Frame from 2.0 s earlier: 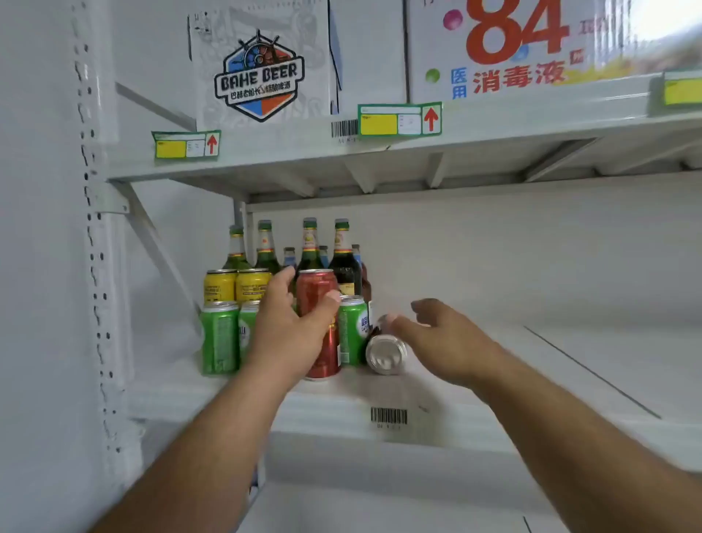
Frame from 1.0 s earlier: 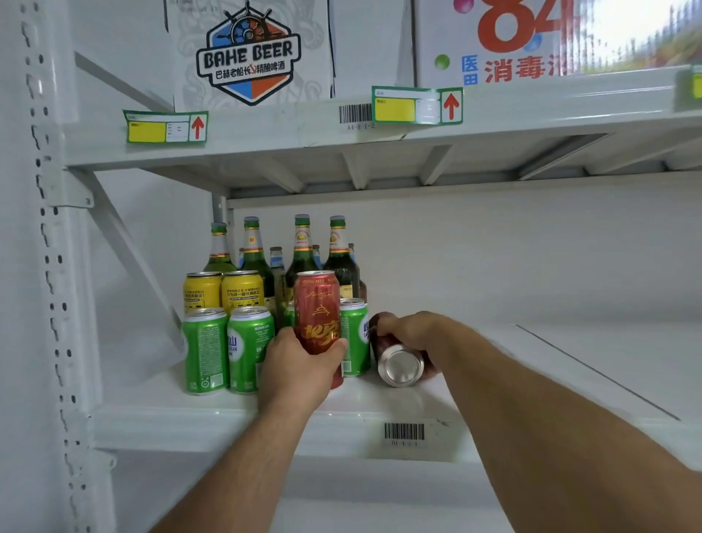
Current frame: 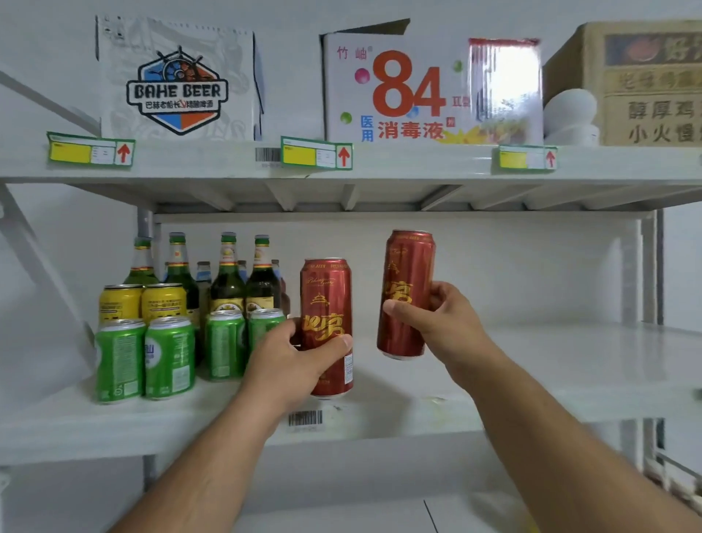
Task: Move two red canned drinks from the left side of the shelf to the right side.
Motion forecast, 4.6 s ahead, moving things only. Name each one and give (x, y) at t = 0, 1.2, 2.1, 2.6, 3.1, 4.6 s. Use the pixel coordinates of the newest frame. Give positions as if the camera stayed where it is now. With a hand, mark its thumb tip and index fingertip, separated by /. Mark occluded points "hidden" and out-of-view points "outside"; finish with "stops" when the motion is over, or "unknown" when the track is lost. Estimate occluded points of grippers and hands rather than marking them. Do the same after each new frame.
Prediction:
tall red can: (327, 326) (580, 322) outside outside outside (664, 286)
tall red can: (406, 293) (654, 302) outside outside outside (661, 292)
left hand: (348, 336)/(332, 326) (591, 331)/(562, 317) outside/(701, 313) outside/(683, 301) outside/(667, 295) (650, 300)/(625, 296)
right hand: (387, 305)/(411, 287) (622, 309)/(642, 294) outside outside outside (643, 304)/(638, 298)

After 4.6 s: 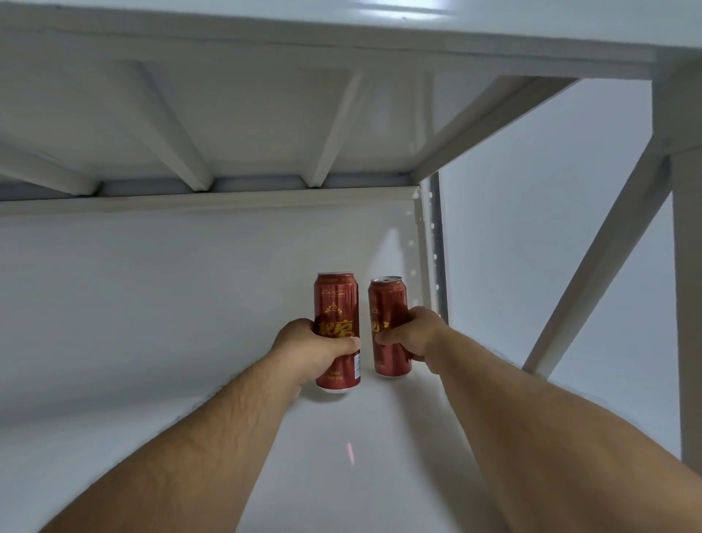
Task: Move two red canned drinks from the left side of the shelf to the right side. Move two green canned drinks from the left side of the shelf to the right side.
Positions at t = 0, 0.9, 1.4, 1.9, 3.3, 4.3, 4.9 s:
tall red can: (337, 332) (395, 338) (396, 340) (397, 338) (397, 330) stops
tall red can: (389, 326) (374, 317) stops
left hand: (362, 345)/(341, 336) (420, 359)/(401, 345) (421, 360)/(395, 340) (425, 362)/(396, 354) outside unknown
right hand: (376, 345)/(387, 329) (427, 340)/(412, 343) (428, 345)/(415, 345) (429, 347)/(420, 351) outside unknown

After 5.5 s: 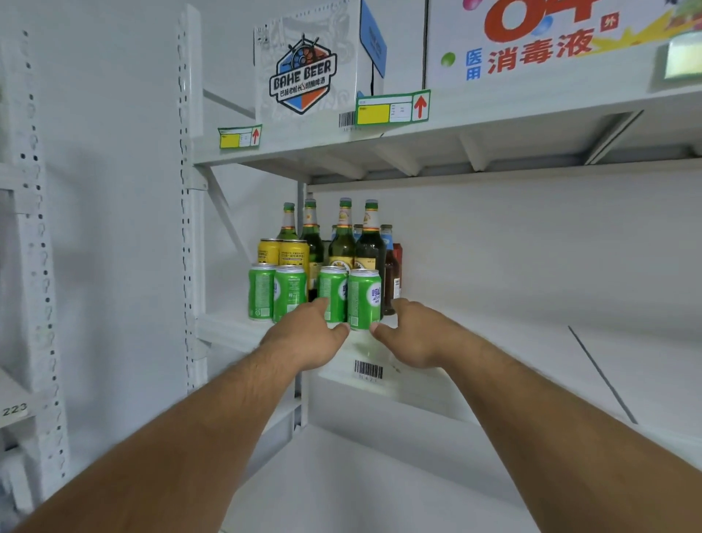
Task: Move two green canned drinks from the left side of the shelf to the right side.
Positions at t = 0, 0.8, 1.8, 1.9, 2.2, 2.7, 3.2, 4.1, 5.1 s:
short green can: (332, 295) (334, 293) (341, 292) (342, 292) (363, 288) (485, 301) outside outside outside
short green can: (364, 300) (365, 300) (379, 300) (387, 293) (428, 286) (591, 301) outside outside outside
left hand: (351, 322)/(333, 296) (339, 300)/(326, 282) (349, 295)/(333, 274) (352, 291)/(337, 273) (375, 287)/(364, 270) (506, 306)/(483, 279) outside outside outside
right hand: (371, 322)/(381, 305) (349, 300)/(360, 296) (348, 297)/(365, 294) (356, 293)/(372, 289) (392, 284)/(411, 283) (546, 294)/(578, 297) outside outside outside

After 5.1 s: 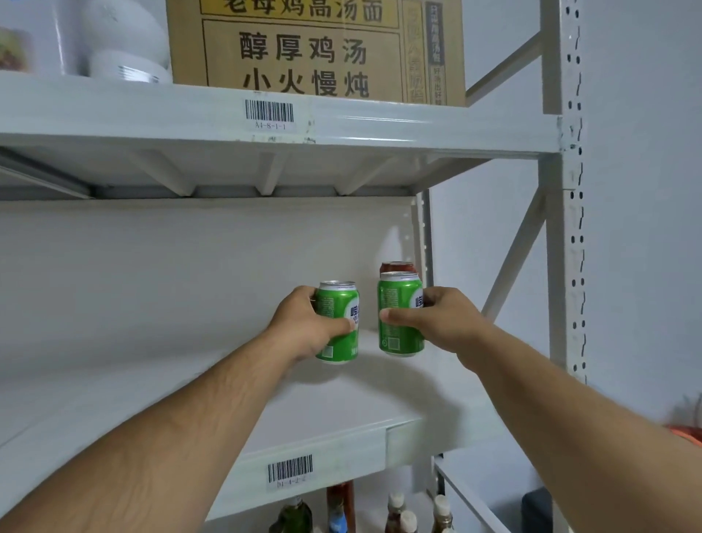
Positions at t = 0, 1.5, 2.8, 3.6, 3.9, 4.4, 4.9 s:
short green can: (337, 322) (354, 304) (352, 292) (347, 306) (347, 306) (347, 306) hidden
short green can: (400, 314) (373, 307) (361, 314) (361, 312) (361, 312) (361, 312) hidden
left hand: (353, 324)/(330, 300) (357, 317)/(354, 299) (342, 329)/(353, 321) (295, 327)/(283, 298) (230, 341)/(218, 307) (81, 416)/(51, 371) outside
right hand: (383, 317)/(394, 310) (357, 312)/(373, 306) (356, 325)/(369, 312) (333, 331)/(348, 307) (270, 346)/(288, 314) (138, 394)/(166, 346) outside

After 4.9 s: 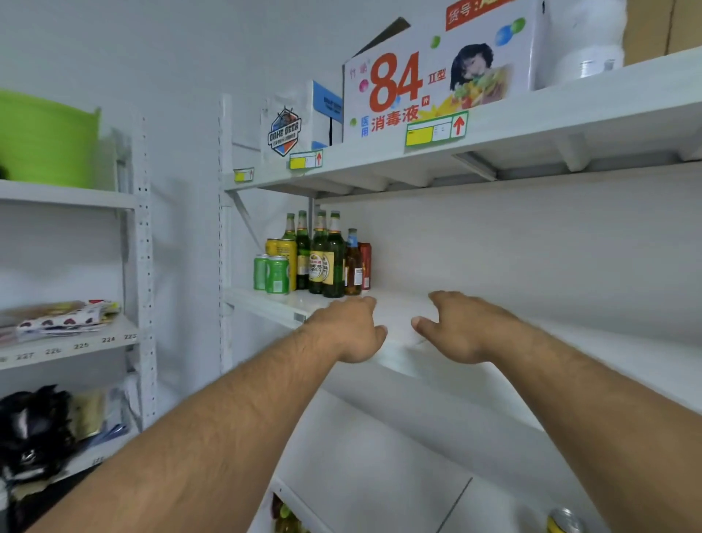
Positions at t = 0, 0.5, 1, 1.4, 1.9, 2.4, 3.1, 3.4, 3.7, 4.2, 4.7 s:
short green can: (261, 273) (261, 273) (261, 273) (261, 273) (261, 273) (262, 273) (262, 273) (267, 263) (287, 261) (344, 273) (402, 290)
short green can: (278, 275) (278, 275) (278, 275) (278, 275) (278, 275) (278, 276) (286, 275) (297, 261) (320, 254) (392, 267) (458, 290)
left hand: (387, 322)/(374, 293) (277, 315)/(274, 292) (276, 304)/(271, 286) (286, 293)/(281, 277) (248, 272)/(242, 260) (260, 272)/(260, 267) (262, 274)/(263, 267) (265, 265)/(268, 256) (285, 262)/(288, 253) (339, 277)/(345, 269) (396, 295)/(406, 285)
right hand: (413, 313)/(433, 291) (292, 306)/(317, 287) (288, 298)/(309, 282) (292, 292)/(311, 279) (266, 277)/(284, 272) (262, 272)/(267, 270) (262, 270)/(275, 268) (272, 257)/(283, 254) (291, 250)/(305, 249) (355, 259)/(373, 261) (407, 276)/(439, 279)

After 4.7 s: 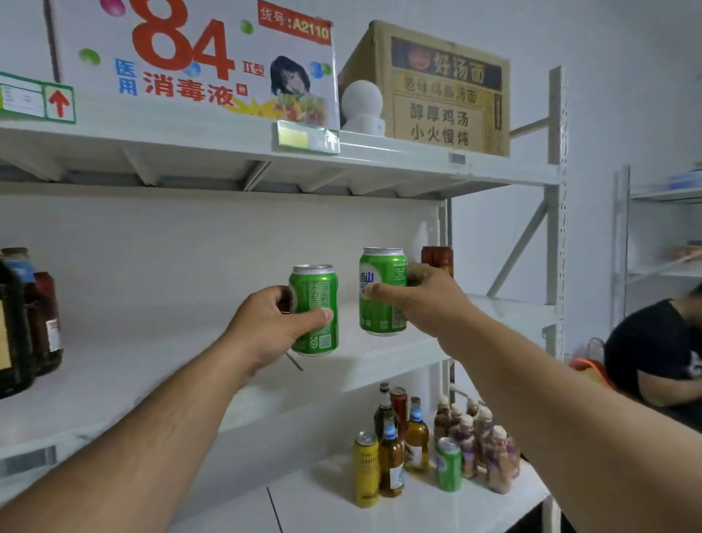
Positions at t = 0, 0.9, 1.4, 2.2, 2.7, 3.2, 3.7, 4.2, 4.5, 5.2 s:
short green can: (314, 310) (468, 290) (469, 287) (456, 283) (450, 281) stops
short green can: (383, 291) (511, 278) (508, 280) (482, 272) (471, 279) (463, 286) (461, 286) (461, 287) (469, 285) (469, 285)
left hand: (328, 315)/(317, 303) (476, 294)/(463, 286) (476, 292)/(462, 284) (460, 290)/(449, 278) (453, 290)/(442, 280) (446, 292)/(436, 281) (437, 302)/(436, 287) (430, 295)/(415, 277) (434, 291)/(415, 274) (349, 315)/(318, 291)
right hand: (364, 288)/(377, 285) (506, 276)/(507, 273) (503, 276)/(504, 275) (480, 271)/(480, 268) (470, 279)/(469, 274) (462, 288)/(458, 282) (458, 289)/(459, 285) (467, 285)/(462, 284) (480, 284)/(474, 278) (375, 309)/(360, 292)

